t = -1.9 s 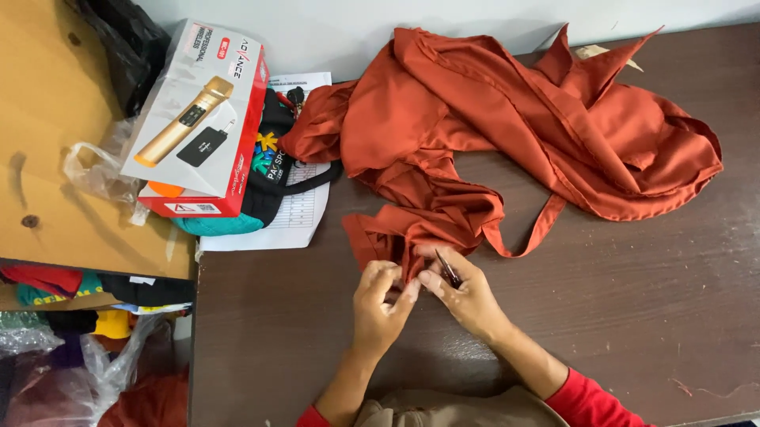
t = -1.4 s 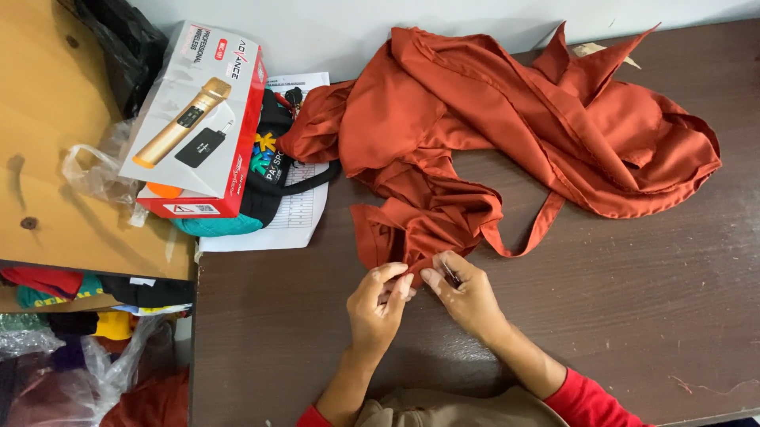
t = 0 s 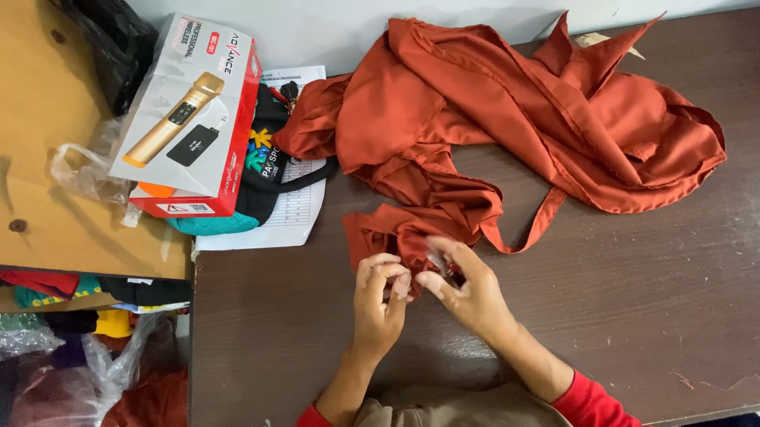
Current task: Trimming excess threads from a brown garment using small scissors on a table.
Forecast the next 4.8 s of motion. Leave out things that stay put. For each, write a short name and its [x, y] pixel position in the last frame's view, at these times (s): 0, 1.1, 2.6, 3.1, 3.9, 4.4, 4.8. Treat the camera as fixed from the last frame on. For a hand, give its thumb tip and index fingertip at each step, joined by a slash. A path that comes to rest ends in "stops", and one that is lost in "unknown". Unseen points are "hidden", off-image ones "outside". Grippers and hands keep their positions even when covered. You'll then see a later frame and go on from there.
rust-brown garment: [495, 117] [500, 117] [485, 120] [485, 118] [488, 119] [483, 123] [480, 121]
small thread scissors: [446, 270] [477, 252] [425, 318] [441, 281] [454, 291] [500, 275] [462, 271]
left hand: [404, 277]/[408, 273] [435, 304]/[433, 295] [384, 270]/[390, 276] [390, 271]/[395, 277] [405, 276]/[402, 275] [399, 274]/[400, 279] [418, 286]/[418, 277]
right hand: [424, 275]/[425, 249] [448, 257]/[446, 261] [417, 341]/[413, 308] [430, 288]/[439, 273] [428, 295]/[435, 278] [482, 295]/[471, 272] [436, 284]/[437, 292]

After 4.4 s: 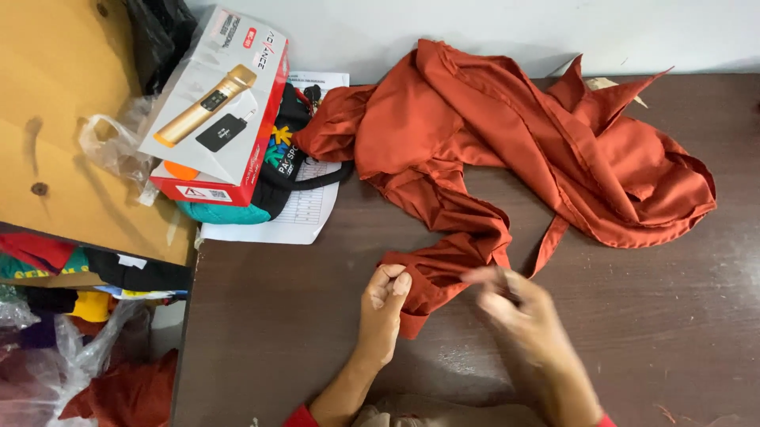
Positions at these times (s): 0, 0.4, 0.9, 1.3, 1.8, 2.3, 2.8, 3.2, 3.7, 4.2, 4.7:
small thread scissors: [505, 288] [469, 281] [480, 279] [450, 293] [459, 296] [456, 291] [485, 286] [456, 297] [449, 297] [474, 283] [434, 313]
left hand: [406, 279]/[407, 283] [425, 292]/[425, 283] [417, 295]/[422, 297] [417, 293]/[423, 298] [412, 289]/[427, 308] [425, 296]/[434, 311] [419, 294]/[431, 311] [408, 289]/[414, 298] [423, 299]/[428, 310] [415, 296]/[422, 304] [385, 273]/[385, 274]
right hand: [486, 306]/[476, 283] [444, 291]/[443, 299] [464, 282]/[455, 296] [441, 300]/[432, 296] [449, 303]/[452, 297] [441, 300]/[440, 300] [464, 301]/[462, 308] [444, 308]/[439, 302] [441, 304]/[446, 320] [448, 288]/[446, 295] [424, 316]/[415, 298]

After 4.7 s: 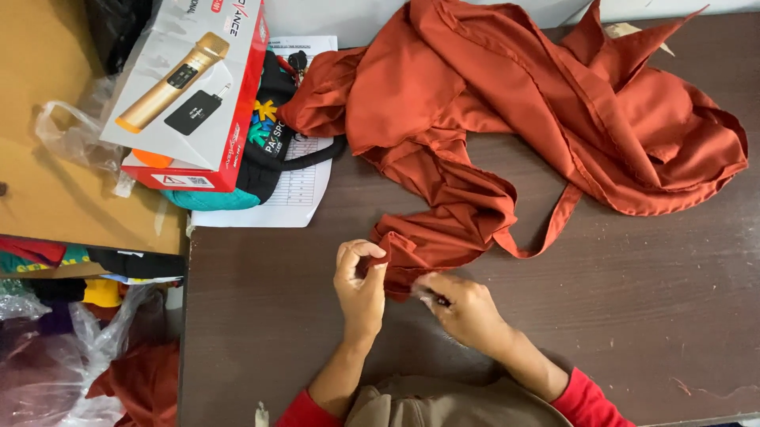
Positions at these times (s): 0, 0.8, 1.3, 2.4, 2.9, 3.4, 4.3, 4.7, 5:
small thread scissors: [435, 297] [469, 263] [513, 249] [459, 291] [456, 298] [473, 275] [475, 179] [509, 170] [506, 178]
left hand: [381, 257]/[381, 259] [383, 243]/[375, 238] [419, 267]/[399, 249] [397, 257]/[405, 270] [386, 251]/[392, 260] [369, 243]/[372, 257] [402, 254]/[398, 225] [407, 222]/[395, 233] [414, 220]/[421, 229]
right hand: [425, 300]/[415, 281] [451, 261]/[447, 262] [482, 244]/[485, 248] [428, 288]/[435, 287] [425, 309]/[434, 290] [438, 278]/[439, 274] [455, 175]/[456, 181] [478, 169]/[482, 171] [477, 173]/[482, 180]

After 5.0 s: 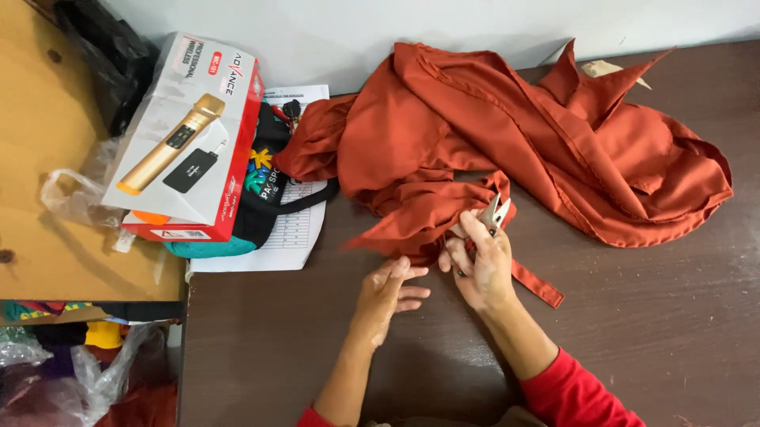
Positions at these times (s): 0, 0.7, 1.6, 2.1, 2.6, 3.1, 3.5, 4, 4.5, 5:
small thread scissors: [492, 219] [459, 230] [521, 208] [471, 263] [512, 230] [516, 258] [501, 235] [476, 248] [463, 267] [489, 255]
left hand: [406, 261]/[415, 268] [338, 254]/[340, 243] [379, 266]/[382, 257] [364, 266]/[373, 244] [353, 252]/[357, 235] [347, 251]/[353, 246] [347, 254]/[348, 246] [346, 254]/[348, 250] [410, 264]/[407, 251] [397, 274]/[365, 253]
right hand: [464, 215]/[469, 222] [433, 236]/[437, 252] [489, 208]/[494, 232] [442, 272]/[443, 244] [502, 230]/[506, 220] [496, 264]/[492, 254] [487, 229]/[473, 218] [453, 240]/[450, 242] [432, 268]/[435, 280] [448, 265]/[449, 272]

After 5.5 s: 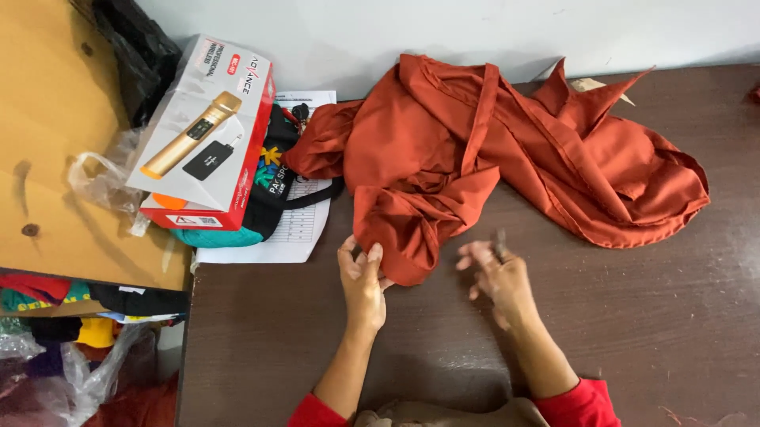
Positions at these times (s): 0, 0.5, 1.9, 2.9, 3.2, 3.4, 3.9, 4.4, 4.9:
small thread scissors: [498, 248] [470, 251] [457, 281] [453, 277] [446, 280] [446, 280] [445, 278] [465, 277] [466, 290]
left hand: [374, 246]/[357, 236] [401, 261]/[399, 248] [426, 270]/[423, 258] [419, 260]/[418, 260] [424, 261]/[421, 263] [424, 261]/[422, 265] [423, 262]/[422, 263] [433, 271]/[428, 266] [379, 253]/[376, 247]
right hand: [475, 243]/[465, 247] [439, 255]/[441, 263] [442, 273]/[438, 270] [442, 285]/[448, 272] [439, 286]/[447, 275] [440, 286]/[448, 275] [441, 285]/[448, 274] [445, 274]/[444, 277] [441, 283]/[446, 291]

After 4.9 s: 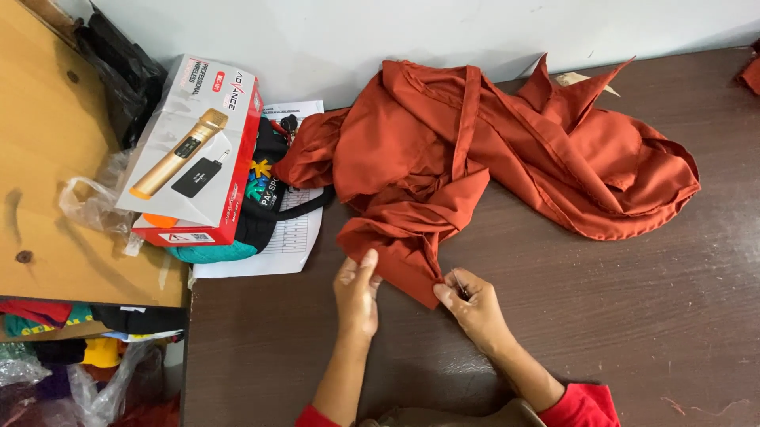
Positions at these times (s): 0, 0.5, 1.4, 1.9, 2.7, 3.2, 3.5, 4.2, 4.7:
small thread scissors: [462, 289] [479, 285] [477, 265] [473, 287] [443, 278] [443, 275] [443, 274] [441, 274] [441, 281]
left hand: [373, 257]/[371, 252] [379, 258]/[368, 244] [395, 289]/[404, 254] [424, 273]/[416, 281] [420, 270]/[425, 272] [422, 271]/[428, 272] [425, 272]/[427, 273] [418, 274]/[419, 272] [408, 278]/[421, 288]
right hand: [437, 284]/[442, 292] [456, 271]/[462, 271] [454, 259]/[449, 262] [454, 271]/[455, 263] [434, 282]/[441, 274] [436, 280]/[443, 272] [436, 277]/[443, 270] [438, 280]/[438, 275] [433, 283]/[437, 273]

